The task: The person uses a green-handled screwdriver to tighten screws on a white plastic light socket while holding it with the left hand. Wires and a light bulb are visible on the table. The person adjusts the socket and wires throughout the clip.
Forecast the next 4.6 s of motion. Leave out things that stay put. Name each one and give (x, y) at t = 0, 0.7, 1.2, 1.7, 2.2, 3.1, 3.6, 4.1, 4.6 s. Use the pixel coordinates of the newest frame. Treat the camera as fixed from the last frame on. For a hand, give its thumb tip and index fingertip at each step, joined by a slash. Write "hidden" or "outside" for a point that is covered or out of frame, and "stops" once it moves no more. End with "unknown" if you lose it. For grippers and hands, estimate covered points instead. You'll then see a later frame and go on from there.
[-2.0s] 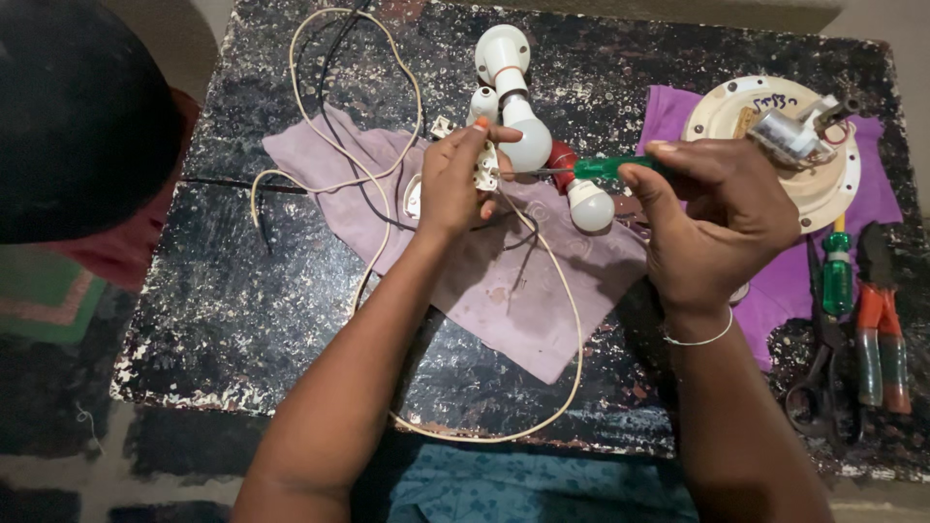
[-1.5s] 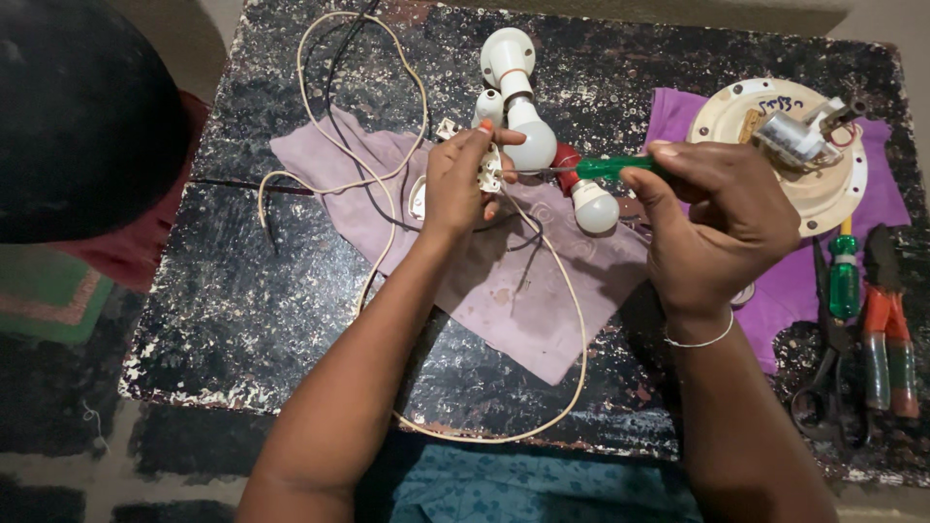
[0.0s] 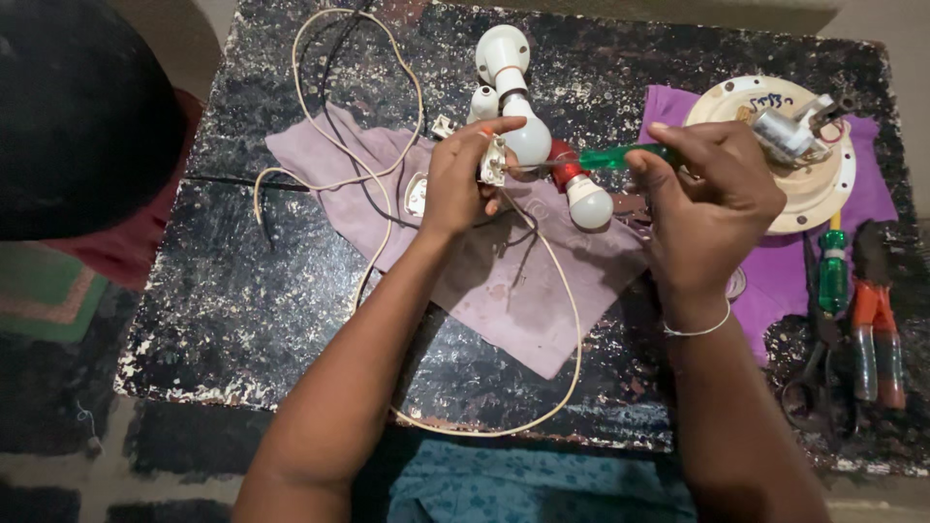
right hand: (629, 148)/(655, 125) (645, 136)/(665, 112) (647, 141)/(670, 116) (648, 136)/(671, 117) (653, 134)/(669, 104) (654, 141)/(675, 119) (650, 150)/(674, 126) (652, 147)/(675, 122) (652, 143)/(675, 114)

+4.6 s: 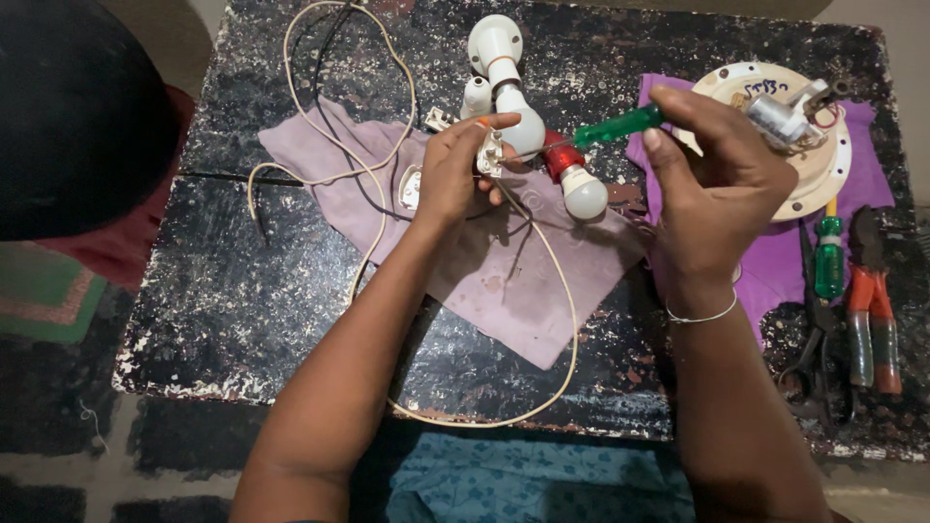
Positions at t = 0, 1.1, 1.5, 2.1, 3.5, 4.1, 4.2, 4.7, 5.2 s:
right hand: (646, 129)/(669, 99) (648, 123)/(670, 116) (649, 122)/(668, 114) (654, 129)/(679, 113) (641, 122)/(658, 105) (647, 142)/(662, 115) (632, 131)/(651, 108) (626, 136)/(646, 120) (628, 139)/(649, 117)

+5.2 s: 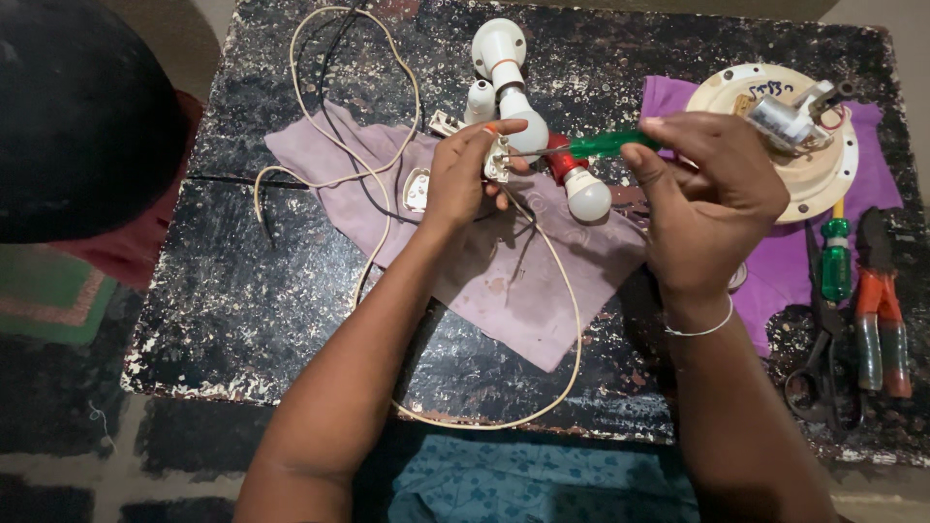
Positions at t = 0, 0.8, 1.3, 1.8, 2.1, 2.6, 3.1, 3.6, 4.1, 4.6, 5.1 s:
green-handled screwdriver: (593, 145) (605, 130) (648, 152) (665, 141) (644, 135) (615, 173) (598, 181) stops
white plastic socket: (497, 158) (486, 151) (475, 141) (484, 133) (489, 129) (437, 101) (427, 107) (424, 108) (466, 122) (467, 117) (465, 127)
long cream wire: (381, 243) (381, 243) (381, 243) (381, 243) (381, 243) (381, 243) (381, 243) (344, 173) (364, 187) (368, 181) (379, 188)
left hand: (489, 127)/(522, 125) (474, 124)/(512, 116) (464, 118)/(495, 109) (459, 110)/(495, 98) (461, 109)/(498, 93) (404, 94)/(422, 61) (398, 100)/(417, 73) (398, 101)/(412, 72) (444, 115)/(460, 91) (444, 111)/(462, 88) (443, 106)/(472, 90)
right hand: (632, 143)/(653, 121) (658, 137)/(672, 127) (674, 128)/(698, 125) (645, 137)/(662, 146) (642, 149)/(665, 158) (620, 208)/(642, 195) (608, 187)/(616, 179) (519, 249)/(517, 219) (513, 216)/(521, 214) (501, 227)/(506, 158) (520, 207)/(506, 143)

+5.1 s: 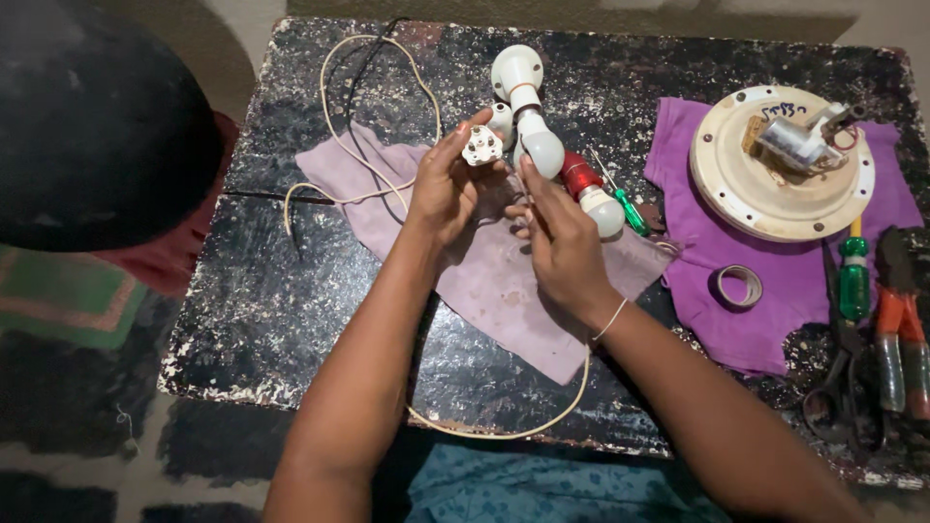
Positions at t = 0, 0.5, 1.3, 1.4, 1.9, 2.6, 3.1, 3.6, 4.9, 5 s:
white plastic socket: (482, 145) (502, 161) (508, 165) (510, 166) (512, 166) (514, 165) (516, 165) (524, 170) stops
long cream wire: (403, 200) (406, 214) (410, 227) (409, 229) (407, 234) (403, 240) (404, 244) (401, 249) stops
left hand: (462, 126)/(489, 111) (487, 138)/(511, 128) (494, 142)/(514, 132) (499, 144)/(515, 133) (500, 144)/(518, 132) (499, 141)/(520, 130) (500, 140)/(519, 130) (511, 152)/(527, 136) stops
right hand: (534, 219)/(521, 159) (534, 215)/(510, 171) (544, 211)/(530, 190) (541, 210)/(528, 189) (538, 208)/(531, 191) (542, 208)/(530, 190) (542, 204)/(530, 183) (538, 195)/(532, 176) (542, 193)/(544, 178) (544, 193)/(549, 177)

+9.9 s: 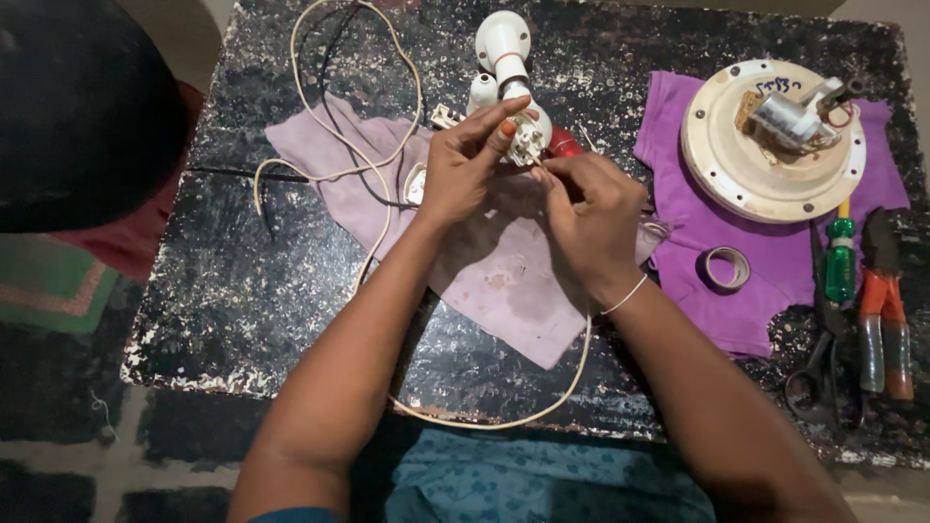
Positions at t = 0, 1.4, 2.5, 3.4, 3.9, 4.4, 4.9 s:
white plastic socket: (525, 141) (531, 145) (513, 143) (489, 126) (490, 128) (495, 131) (509, 138)
long cream wire: (382, 232) (385, 233) (381, 236) (394, 191) (393, 188) (393, 188) (403, 184)
thin black wire: (369, 186) (369, 186) (369, 186) (384, 183) (384, 183) (385, 182) (394, 169)
left hand: (509, 127)/(524, 100) (522, 130)/(536, 104) (499, 121)/(520, 108) (466, 98)/(491, 86) (469, 101)/(489, 96) (476, 108)/(492, 98) (491, 116)/(503, 104)
right hand: (540, 173)/(548, 167) (536, 179)/(537, 182) (539, 170)/(537, 159) (543, 171)/(534, 159) (544, 164)/(541, 144) (558, 164)/(548, 133) (542, 170)/(542, 166)

